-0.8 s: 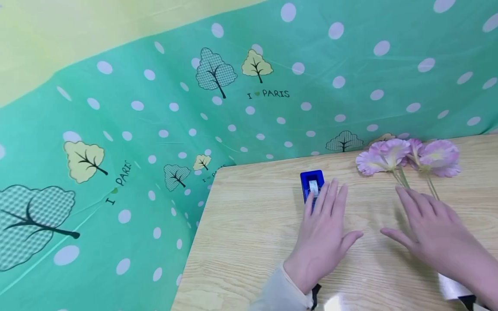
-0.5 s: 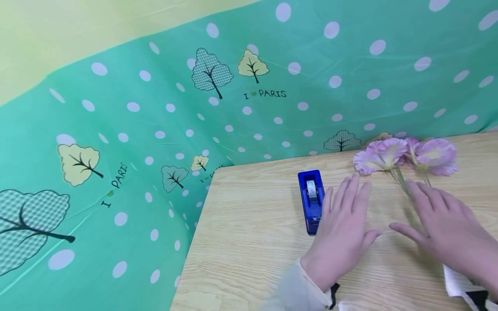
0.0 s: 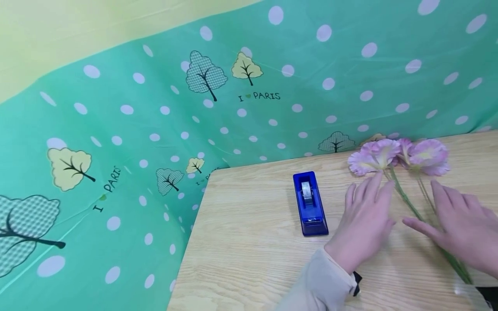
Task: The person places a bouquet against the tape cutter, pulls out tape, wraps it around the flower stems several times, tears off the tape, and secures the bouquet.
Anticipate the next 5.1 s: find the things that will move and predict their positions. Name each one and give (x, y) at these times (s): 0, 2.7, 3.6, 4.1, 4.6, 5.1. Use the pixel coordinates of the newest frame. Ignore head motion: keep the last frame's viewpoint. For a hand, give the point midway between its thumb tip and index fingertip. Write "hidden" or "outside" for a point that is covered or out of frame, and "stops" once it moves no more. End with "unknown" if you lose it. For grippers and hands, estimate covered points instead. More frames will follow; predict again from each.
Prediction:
bouquet of pink artificial flowers: (400, 162) (399, 165) (391, 159) (364, 155) (347, 155) (321, 159)
left hand: (396, 203) (422, 218) (424, 210) (406, 196) (385, 190) (349, 188)

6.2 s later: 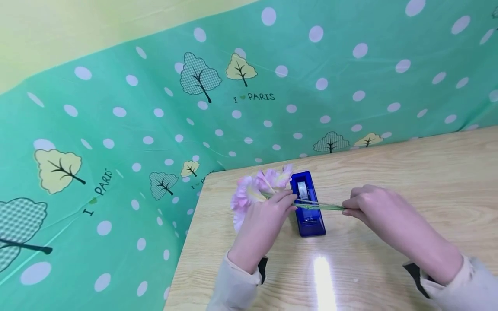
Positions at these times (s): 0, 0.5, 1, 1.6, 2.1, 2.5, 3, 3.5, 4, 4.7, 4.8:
bouquet of pink artificial flowers: (261, 192) (260, 208) (259, 215) (260, 216) (260, 218) (255, 218) stops
left hand: (295, 204) (294, 221) (296, 231) stops
right hand: (343, 216) (340, 228) (342, 237) (342, 236) (342, 233) (330, 227) (314, 218) (307, 218) stops

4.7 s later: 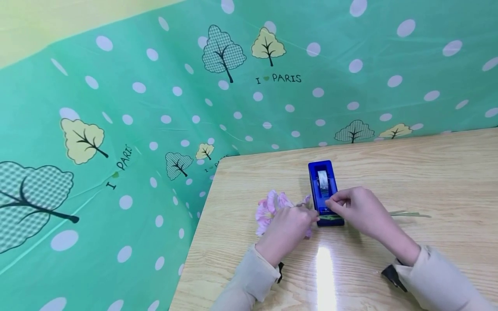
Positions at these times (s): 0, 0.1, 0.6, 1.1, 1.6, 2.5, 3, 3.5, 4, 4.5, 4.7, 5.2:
right hand: (327, 207) (326, 207) (327, 207) (326, 214) (331, 222) (332, 226) (332, 225) (335, 224) (339, 228) (341, 224) (338, 220) (339, 225)

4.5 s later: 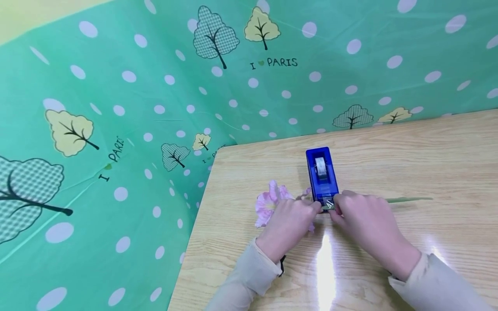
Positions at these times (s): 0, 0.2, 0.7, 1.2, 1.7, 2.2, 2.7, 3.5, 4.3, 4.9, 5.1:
right hand: (338, 214) (335, 210) (336, 215) (337, 216) (332, 213) stops

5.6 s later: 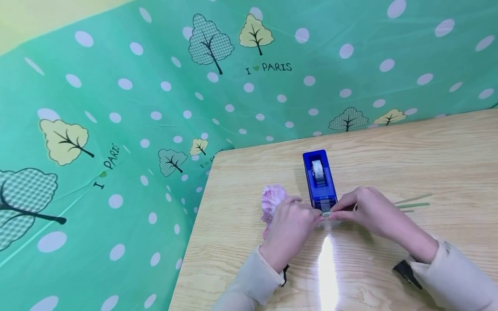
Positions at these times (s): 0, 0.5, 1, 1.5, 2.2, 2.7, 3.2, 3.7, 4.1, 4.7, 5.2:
bouquet of pink artificial flowers: (272, 203) (272, 207) (274, 210) (275, 209) (277, 208) (279, 209) (277, 199) (276, 190) (280, 180) (266, 180) (259, 180)
left hand: (321, 222) (320, 222) (319, 222) (320, 220) (321, 222) (325, 225) (325, 215) (327, 206) (332, 198) (318, 185) (317, 185)
right hand: (329, 219) (325, 215) (323, 211) (325, 211) (326, 213) (330, 216) (331, 206) (333, 197) (342, 186) (330, 190) (329, 183)

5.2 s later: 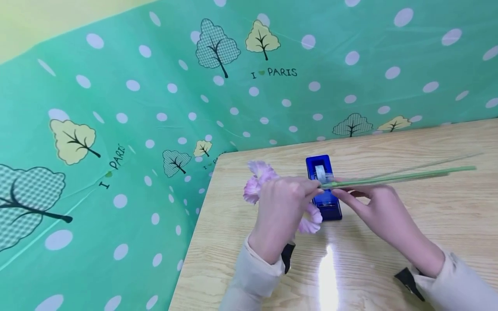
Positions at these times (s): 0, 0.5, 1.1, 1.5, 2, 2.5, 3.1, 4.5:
bouquet of pink artificial flowers: (262, 184) (267, 184) (263, 186) (261, 185) (263, 188) (267, 187) (269, 182) (319, 141)
left hand: (321, 190) (327, 199) (323, 192) (323, 190) (324, 189) (325, 188) (321, 187) (378, 209)
right hand: (332, 189) (335, 188) (330, 195) (329, 198) (331, 197) (335, 198) (349, 185) (360, 191)

